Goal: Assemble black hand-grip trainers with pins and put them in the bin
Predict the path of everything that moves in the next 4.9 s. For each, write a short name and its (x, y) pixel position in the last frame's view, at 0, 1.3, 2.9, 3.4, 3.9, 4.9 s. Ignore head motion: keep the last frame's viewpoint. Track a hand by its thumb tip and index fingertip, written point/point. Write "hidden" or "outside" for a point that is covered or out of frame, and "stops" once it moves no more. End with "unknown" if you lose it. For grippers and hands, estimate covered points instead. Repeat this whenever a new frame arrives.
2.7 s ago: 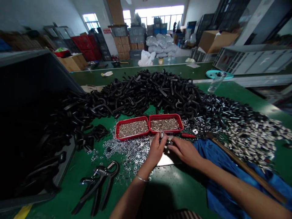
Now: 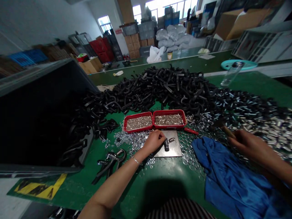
wooden-handled hammer: (249, 149) (207, 157) stops
black hand-grip trainer with spring: (167, 144) (164, 142) hidden (161, 145) (161, 154) (168, 156)
black hooked grip handle: hidden (175, 148) (179, 146) (185, 152) (173, 157) (169, 150)
left hand: (163, 138)/(164, 139) (167, 146)/(157, 133) unknown
right hand: (227, 137)/(231, 137) (174, 139)/(171, 140) (181, 136)/(175, 138) (182, 138)/(177, 141) (169, 140)/(173, 146) (168, 149)/(167, 152)

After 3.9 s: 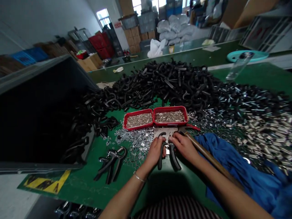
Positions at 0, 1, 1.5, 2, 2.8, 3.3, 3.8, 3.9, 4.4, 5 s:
wooden-handled hammer: (209, 157) (209, 157) (208, 155) (240, 150) (238, 158) stops
black hand-grip trainer with spring: (162, 152) (169, 153) (168, 143) stops
black hooked grip handle: (174, 156) (170, 149) hidden hidden hidden hidden hidden hidden hidden hidden
left hand: (162, 136)/(166, 140) (177, 161)/(167, 148) (169, 146)/(166, 131) (167, 131)/(166, 127) (163, 115)/(163, 115) (161, 124)/(162, 124) (160, 136)/(162, 136) (163, 137)/(164, 138) (165, 137)/(165, 138) (168, 139)/(168, 140)
right hand: (170, 138)/(174, 144) (169, 147)/(168, 150) (191, 140)/(184, 131) (217, 139)/(211, 132) (169, 116)/(170, 116) (170, 116)/(171, 115) (171, 113)/(169, 113) (171, 113)/(168, 112) (176, 131)/(176, 133) (174, 130)/(174, 132)

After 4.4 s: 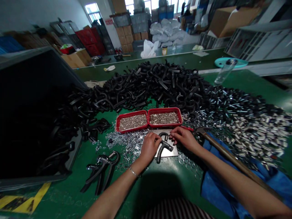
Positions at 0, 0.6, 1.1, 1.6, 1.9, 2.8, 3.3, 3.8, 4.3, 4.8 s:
wooden-handled hammer: (235, 160) (235, 160) (235, 160) (231, 163) (232, 154) (239, 145) (228, 153) (229, 151) stops
red-handled awl: (188, 129) (188, 129) (188, 129) (188, 129) (188, 129) (188, 129) (185, 129) (190, 119) (173, 132) (165, 128)
left hand: (161, 139)/(161, 140) (163, 141)/(163, 142) (162, 150)/(164, 141) (161, 152)/(165, 144) (161, 152)/(164, 144) (159, 144)/(155, 129) (162, 148)/(160, 140) stops
right hand: (172, 133)/(172, 134) (169, 131)/(169, 133) (169, 133)/(168, 135) (189, 139)/(188, 133) (214, 143)/(219, 145) (217, 130)/(217, 129) (190, 133)/(190, 131) (185, 123)/(189, 123) (169, 132)/(170, 133) (164, 128)/(163, 131)

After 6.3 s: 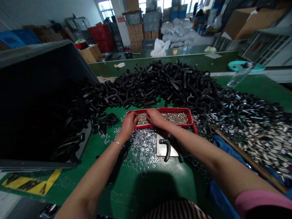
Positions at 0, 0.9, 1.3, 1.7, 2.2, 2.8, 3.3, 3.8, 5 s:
wooden-handled hammer: (246, 156) (246, 156) (246, 156) (246, 156) (246, 156) (249, 158) (253, 150) (201, 155) (213, 157)
black hand-grip trainer with spring: (167, 147) (174, 145) (174, 146) (171, 147) (169, 146) (171, 146) stops
left hand: (137, 117)/(138, 117) (172, 141)/(169, 141) (172, 143)/(172, 142) (162, 131)/(162, 128) (140, 118)/(141, 118) (141, 118)/(142, 118) (147, 127)/(147, 128) (162, 135)/(163, 137) (171, 134)/(170, 133)
right hand: (148, 115)/(146, 116) (190, 152)/(192, 155) (190, 152)/(191, 154) (175, 141)/(175, 143) (173, 141)/(172, 142) (218, 138)/(217, 136) (230, 134)/(230, 133) (189, 148)/(188, 152) (199, 145)/(196, 150)

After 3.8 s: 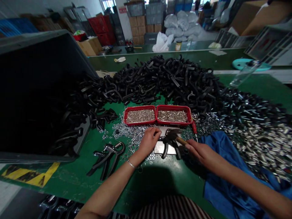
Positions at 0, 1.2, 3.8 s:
wooden-handled hammer: (198, 153) (211, 156) (231, 164)
left hand: (161, 132)/(161, 133) (170, 132)/(169, 130) unknown
right hand: (187, 146)/(186, 150) (197, 143)/(194, 149) (163, 183)/(157, 179)

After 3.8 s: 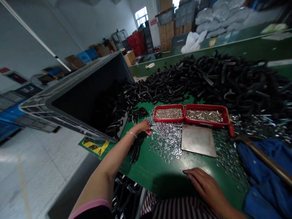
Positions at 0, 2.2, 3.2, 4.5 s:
right hand: (191, 177)/(184, 173) (289, 135)/(289, 139) (211, 130)/(212, 133) (211, 134)/(211, 131)

